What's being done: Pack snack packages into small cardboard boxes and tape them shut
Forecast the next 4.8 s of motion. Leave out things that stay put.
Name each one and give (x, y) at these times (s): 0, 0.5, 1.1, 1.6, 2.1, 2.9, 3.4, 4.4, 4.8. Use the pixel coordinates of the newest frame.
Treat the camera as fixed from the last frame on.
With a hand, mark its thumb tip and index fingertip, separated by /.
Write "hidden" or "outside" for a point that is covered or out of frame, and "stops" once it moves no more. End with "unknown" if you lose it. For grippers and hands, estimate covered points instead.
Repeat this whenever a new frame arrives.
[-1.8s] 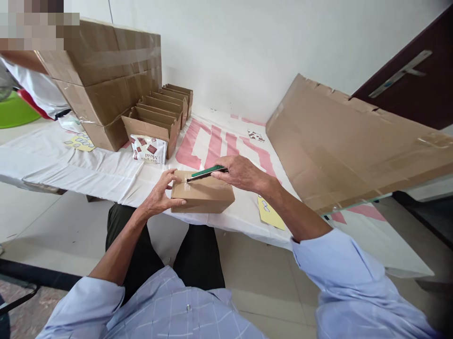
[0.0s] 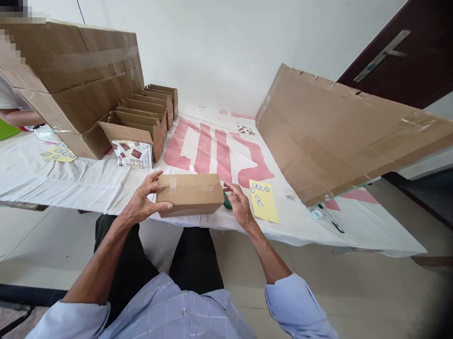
strip of clear tape: (173, 183) (173, 183) hidden hidden hidden hidden hidden (163, 168) (167, 173)
left hand: (172, 204)/(159, 196) (175, 204)/(171, 192) (174, 204)/(172, 187) (174, 207)/(169, 184) (170, 195)/(170, 186) (172, 185)/(175, 189) (167, 183)/(165, 187) (164, 166)/(161, 166) (167, 173)/(164, 175)
right hand: (226, 192)/(222, 184) (217, 196)/(216, 183) (222, 199)/(223, 197) (208, 180)/(204, 175) (180, 191)/(179, 191) (181, 190)/(179, 188) (184, 181)/(179, 178) (186, 176)/(183, 185) (186, 181)/(184, 189)

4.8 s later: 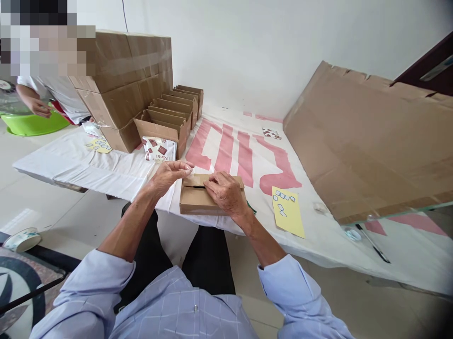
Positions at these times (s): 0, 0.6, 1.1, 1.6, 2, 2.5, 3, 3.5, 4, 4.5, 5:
strip of clear tape: (190, 171) (198, 180) (198, 180) (197, 178) (196, 177) (195, 175) (203, 172) (227, 179) (250, 196) (336, 213) (320, 210)
left hand: (193, 172)/(189, 174) (199, 182)/(195, 183) (199, 183)/(195, 182) (199, 189)/(199, 188) (198, 184)/(196, 191) (195, 172)/(190, 176) (201, 167)/(196, 173) (219, 178)/(209, 183) (229, 190)/(222, 188) unknown
right hand: (208, 181)/(205, 189) (208, 182)/(204, 189) (209, 182)/(206, 189) (208, 184)/(206, 191) (208, 186)/(206, 192) (210, 192)/(205, 197) (205, 186)/(205, 177) (213, 183)/(211, 183) (231, 195)/(227, 196) (332, 210)/(327, 213) (321, 210)/(317, 213)

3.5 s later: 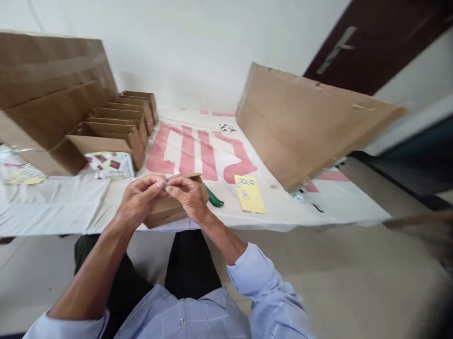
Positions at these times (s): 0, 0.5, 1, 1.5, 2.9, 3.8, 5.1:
small brown cardboard box: (173, 204) (173, 204) (173, 204) (173, 204) (173, 194) (171, 198) (173, 198)
strip of clear tape: (166, 182) (183, 192) (279, 185) (272, 186) hidden (268, 181) (268, 181)
left hand: (169, 182)/(164, 188) (183, 190)/(179, 189) unknown
right hand: (163, 188)/(166, 188) (183, 195)/(185, 197) (280, 183)/(277, 186) (274, 185)/(272, 188) (256, 172)/(255, 164) (187, 213)/(183, 216) (181, 199)/(182, 203)

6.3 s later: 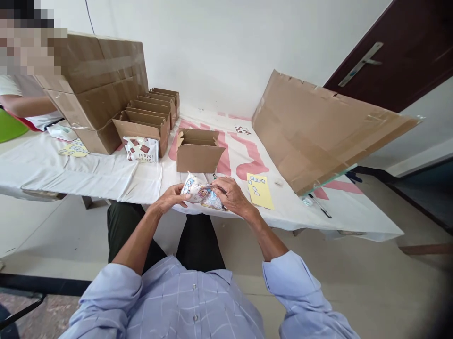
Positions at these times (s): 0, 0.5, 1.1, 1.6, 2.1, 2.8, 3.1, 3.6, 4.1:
colorful cartoon snack package: (202, 193) (197, 197) (220, 193) (213, 194) (208, 204) (193, 198) (186, 193) (182, 128) (185, 161)
left hand: (190, 195)/(193, 190) (185, 199)/(184, 191) (193, 163)/(191, 159) (202, 193)/(202, 187) (197, 202)/(193, 194) (181, 204)/(174, 194) (176, 196)/(166, 189) (160, 143)/(147, 128) (170, 169)/(158, 160)
right hand: (214, 187)/(214, 192) (210, 202)/(206, 195) (227, 198)/(228, 195) (224, 200)/(222, 195) (222, 197)/(219, 198) (206, 202)/(205, 198) (197, 194)/(198, 195) (208, 137)/(208, 135) (202, 166)/(202, 165)

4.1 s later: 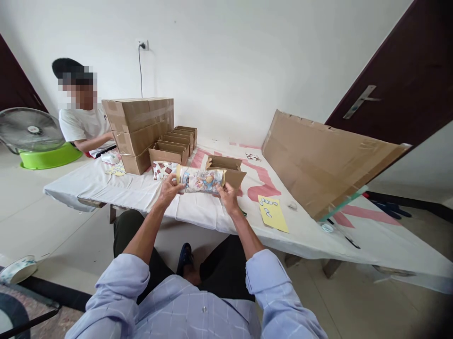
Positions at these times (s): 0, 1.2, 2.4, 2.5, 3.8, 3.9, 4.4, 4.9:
small brown cardboard box: (226, 172) (225, 174) (177, 168) (173, 167) (164, 168) (163, 166) (168, 160) (172, 155)
colorful cartoon snack package: (201, 180) (212, 205) stops
left hand: (189, 185)/(179, 179) (210, 183)/(208, 163) (161, 182)/(159, 161) (156, 182)/(156, 163) (167, 188)/(158, 187) (167, 187)/(158, 186) (171, 178)/(164, 177) (176, 169)/(169, 169)
right hand: (214, 184)/(215, 184) (221, 205)/(220, 206) (225, 198)/(225, 194) (222, 197)/(221, 192) (215, 215)/(217, 202) (215, 215)/(217, 202) stops

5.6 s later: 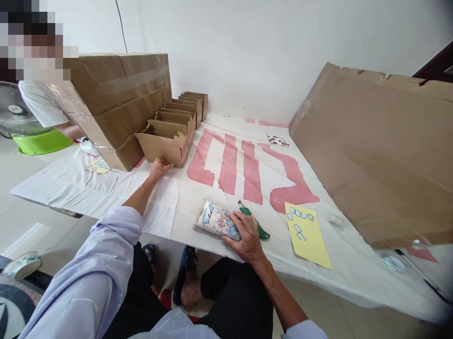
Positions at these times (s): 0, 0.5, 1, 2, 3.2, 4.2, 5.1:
colorful cartoon snack package: (219, 221) (220, 220) (209, 211) (160, 165) stops
left hand: (173, 165)/(167, 162) (210, 218)/(205, 213) (197, 209)/(192, 201) (158, 169)/(141, 160) (167, 181)/(155, 166) (165, 203)/(162, 196) (155, 207)/(150, 203)
right hand: (224, 233)/(227, 213) (226, 230)/(229, 212) (231, 228)/(242, 209) (229, 226)/(234, 210) (233, 221)/(233, 213) (239, 218)/(238, 213) (239, 222)/(237, 217)

